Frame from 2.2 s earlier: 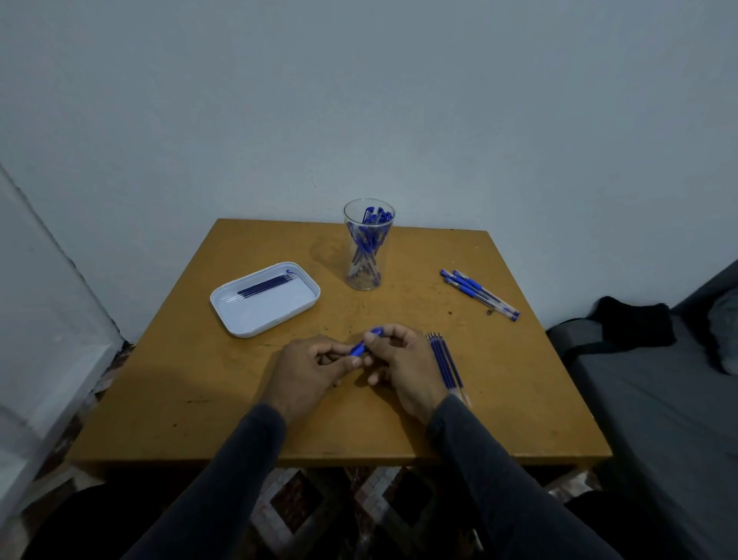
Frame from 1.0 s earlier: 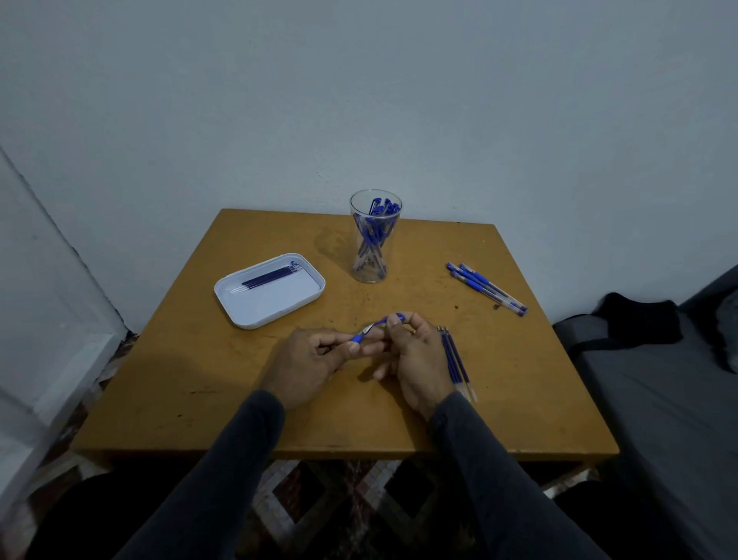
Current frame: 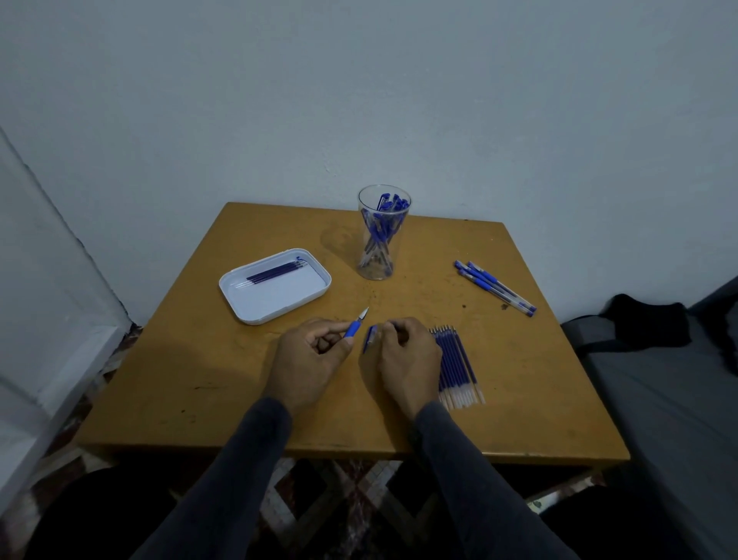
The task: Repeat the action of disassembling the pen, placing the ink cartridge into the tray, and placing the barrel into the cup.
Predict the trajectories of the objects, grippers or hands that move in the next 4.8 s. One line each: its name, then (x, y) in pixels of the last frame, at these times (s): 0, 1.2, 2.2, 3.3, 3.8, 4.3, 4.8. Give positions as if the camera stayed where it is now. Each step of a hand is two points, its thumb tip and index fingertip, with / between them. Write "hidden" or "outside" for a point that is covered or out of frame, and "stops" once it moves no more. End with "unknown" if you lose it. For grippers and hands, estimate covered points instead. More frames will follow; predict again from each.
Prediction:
small metal pen tip: (363, 313) (374, 324) hidden (376, 356) stops
blue ink cartridge: hidden hidden (368, 307) (473, 302) (470, 357) stops
left hand: (350, 339)/(353, 319) (356, 342)/(361, 331) (348, 334)/(351, 320) stops
right hand: (390, 320)/(385, 320) (375, 315)/(374, 325) (375, 349)/(376, 343) (478, 297)/(468, 290) (470, 332)/(466, 331) (471, 338)/(464, 335) (469, 339)/(463, 338)

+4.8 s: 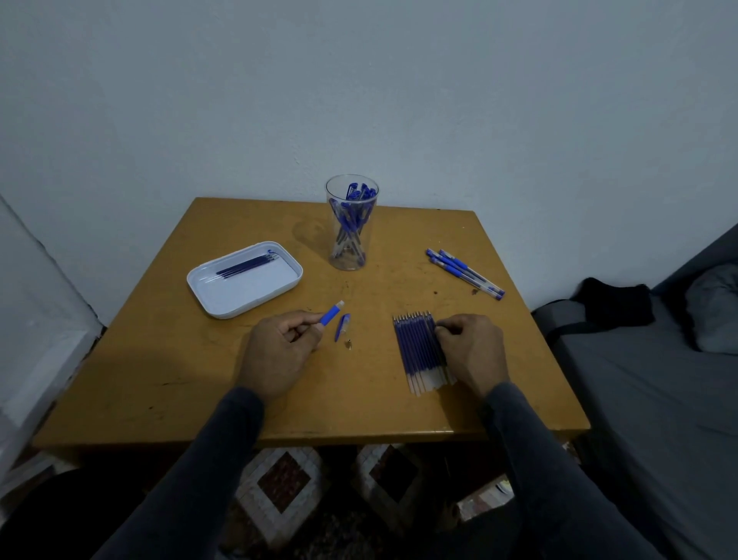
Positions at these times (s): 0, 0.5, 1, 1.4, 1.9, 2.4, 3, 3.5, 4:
clear pen with blue grip: (327, 316) (296, 292) (152, 289) (150, 293) (156, 290) (271, 300) (330, 322) stops
blue ink cartridge: hidden hidden hidden hidden (217, 268) (329, 277) (388, 276) (390, 278) (382, 288)
left hand: (317, 325)/(325, 313) (284, 301)/(293, 294) (140, 295)/(152, 294) (140, 302)/(150, 295) (146, 299)/(153, 289) (259, 311)/(266, 301) (320, 331)/(332, 316) stops
right hand: (440, 324)/(435, 323) (385, 291)/(383, 289) (243, 270)/(232, 269) (234, 268)/(228, 269) (231, 262)/(221, 259) (327, 282)/(320, 282) (372, 285)/(365, 291) (373, 287)/(370, 294) (360, 298)/(356, 303)

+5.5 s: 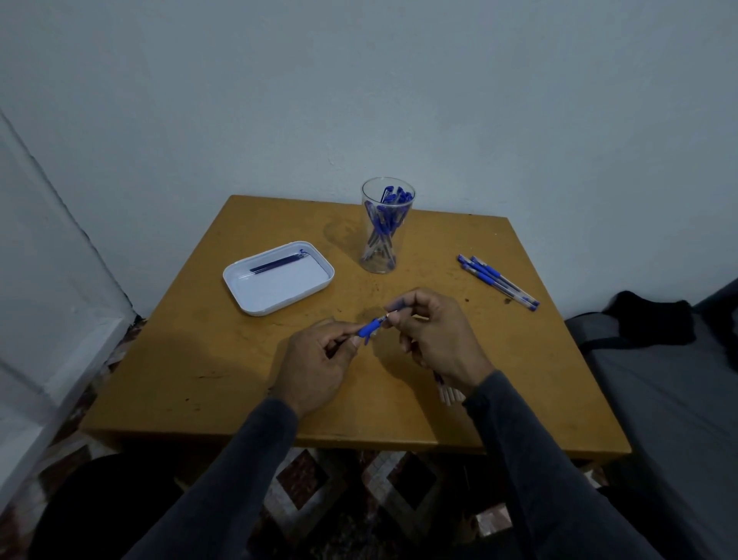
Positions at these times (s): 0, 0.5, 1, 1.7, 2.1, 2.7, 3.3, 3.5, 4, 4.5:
clear pen with blue grip: (367, 330) (366, 331) (367, 331) (346, 309) (350, 312) (363, 324) (362, 323) (359, 324) (358, 323) (414, 221)
blue pen cap: (371, 332) (371, 332) (371, 332) (371, 332) (375, 322) (397, 295) (381, 307) (379, 307) (378, 306) (440, 195)
small metal pen tip: (389, 315) (387, 318) (385, 318) (361, 289) (366, 293) (381, 310) hidden hidden hidden hidden
left hand: (355, 338)/(367, 321) (356, 338)/(370, 321) (356, 337)/(367, 320) (338, 320)/(339, 303) (341, 322)/(342, 303) (353, 332)/(356, 309) (351, 333)/(358, 309) (349, 335)/(357, 311) (349, 334)/(357, 311) (376, 305)/(371, 274)
right hand: (396, 311)/(391, 311) (386, 313)/(385, 315) (384, 302)/(391, 329) (392, 303)/(389, 305) (369, 321)/(375, 318) (395, 292)/(405, 289) (378, 318)/(389, 298) (377, 318)/(387, 299) (373, 317)/(384, 298) (429, 206)/(448, 183)

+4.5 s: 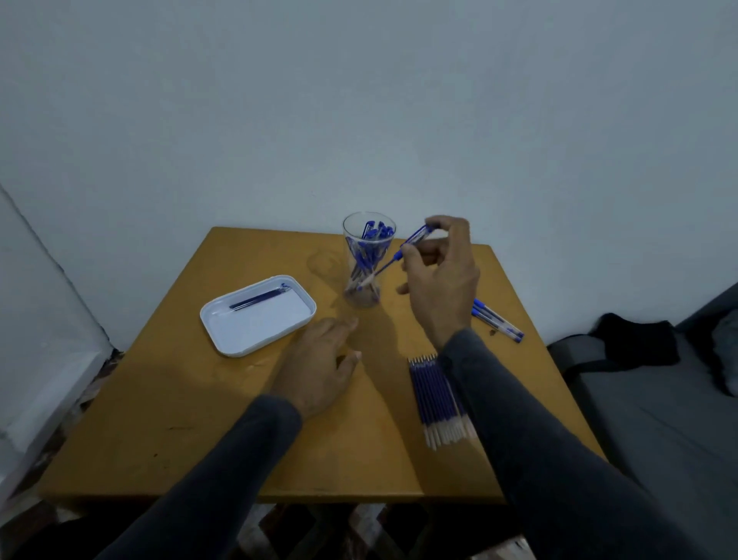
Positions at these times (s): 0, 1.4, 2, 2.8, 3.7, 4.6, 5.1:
clear pen with blue grip: (394, 259) (358, 258) stops
blue pen cap: (419, 234) (351, 234) (351, 234) (351, 234) hidden hidden hidden
clear pen with blue grip: (496, 320) (496, 320) (480, 306) (403, 332) (341, 388) stops
blue pen cap: hidden hidden hidden (392, 305) (362, 363) (365, 366) (374, 354)
left hand: (359, 344)/(354, 311) (380, 338)/(379, 320) (381, 338)/(379, 316) (360, 365)/(368, 358) (340, 392)/(344, 368) (341, 390)/(351, 389) (338, 384)/(347, 373)
right hand: (408, 245)/(426, 223) (449, 302)/(448, 292) (477, 315)/(481, 306) (399, 337)/(395, 300) (352, 366)/(352, 357) (358, 367)/(353, 368) (370, 351)/(363, 355)

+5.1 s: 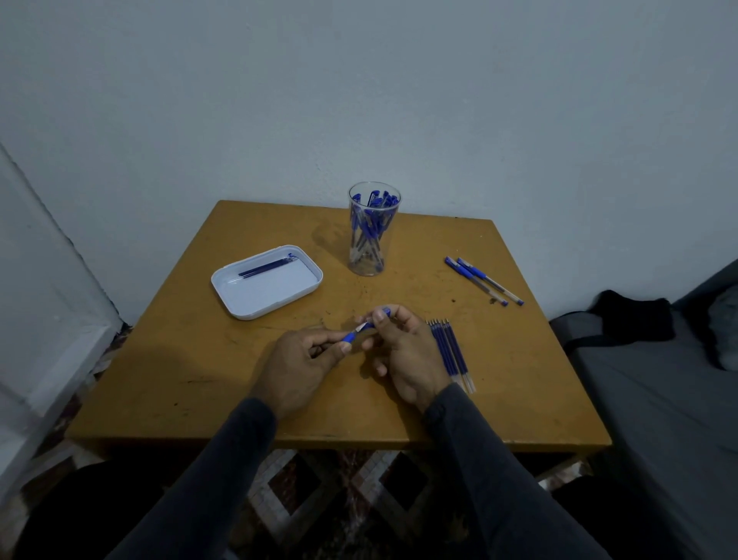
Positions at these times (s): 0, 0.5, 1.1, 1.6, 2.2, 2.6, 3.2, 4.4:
clear pen with blue grip: (347, 338) (329, 323) (342, 334) (344, 337) (347, 342) (347, 342) (347, 341) (346, 327)
blue pen cap: (379, 315) (360, 325) stops
small metal pen tip: (362, 327) (340, 305) (356, 319) (359, 325) (363, 330) (364, 330) (364, 329) (358, 342)
left hand: (345, 342)/(354, 333) (326, 333)/(327, 310) (342, 347)/(341, 321) (343, 347)/(344, 328) (345, 350)/(347, 331) (346, 350)/(348, 331) (345, 350)/(347, 331) (338, 334)/(340, 312)
right hand: (375, 312)/(369, 316) (359, 324)/(358, 322) (354, 305)/(361, 330) (359, 316)/(363, 330) (361, 316)/(368, 337) (365, 324)/(365, 332) (364, 323)/(364, 329) (379, 320)/(369, 312)

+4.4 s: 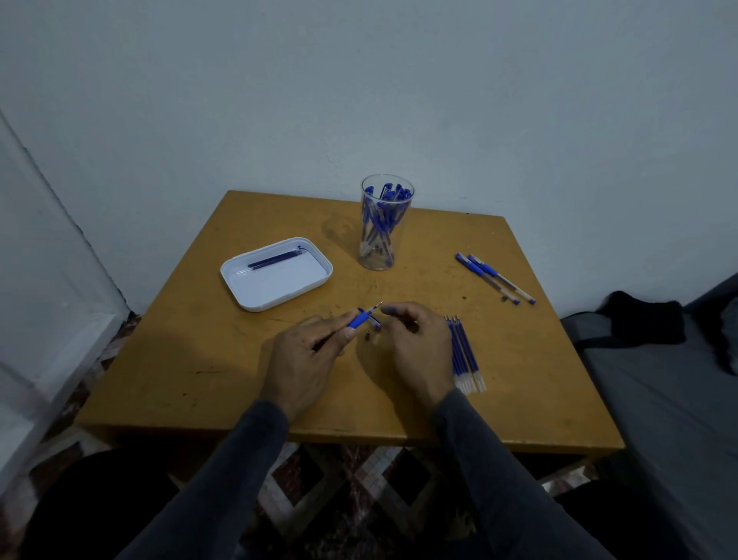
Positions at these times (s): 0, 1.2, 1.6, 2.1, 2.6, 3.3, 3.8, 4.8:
clear pen with blue grip: (357, 321) (357, 323) (357, 323) (357, 322) (345, 305) (170, 279) (175, 284) (349, 309)
blue ink cartridge: (376, 306) (474, 337) (471, 353) (471, 352) hidden hidden hidden hidden
blue ink cartridge: hidden hidden hidden hidden hidden hidden (256, 265) (418, 271)
left hand: (348, 328)/(351, 305) (348, 328)/(349, 313) (348, 328)/(350, 313) (348, 328)/(348, 312) (335, 310)/(338, 297) (156, 287)/(164, 283) (160, 291)/(165, 285) (338, 315)/(344, 302)
right hand: (390, 315)/(380, 307) (471, 321)/(473, 324) (475, 326)/(467, 332) (475, 327)/(468, 333) (459, 315)/(458, 317) (266, 261)/(258, 261) (260, 263)/(260, 267) (398, 281)/(392, 294)

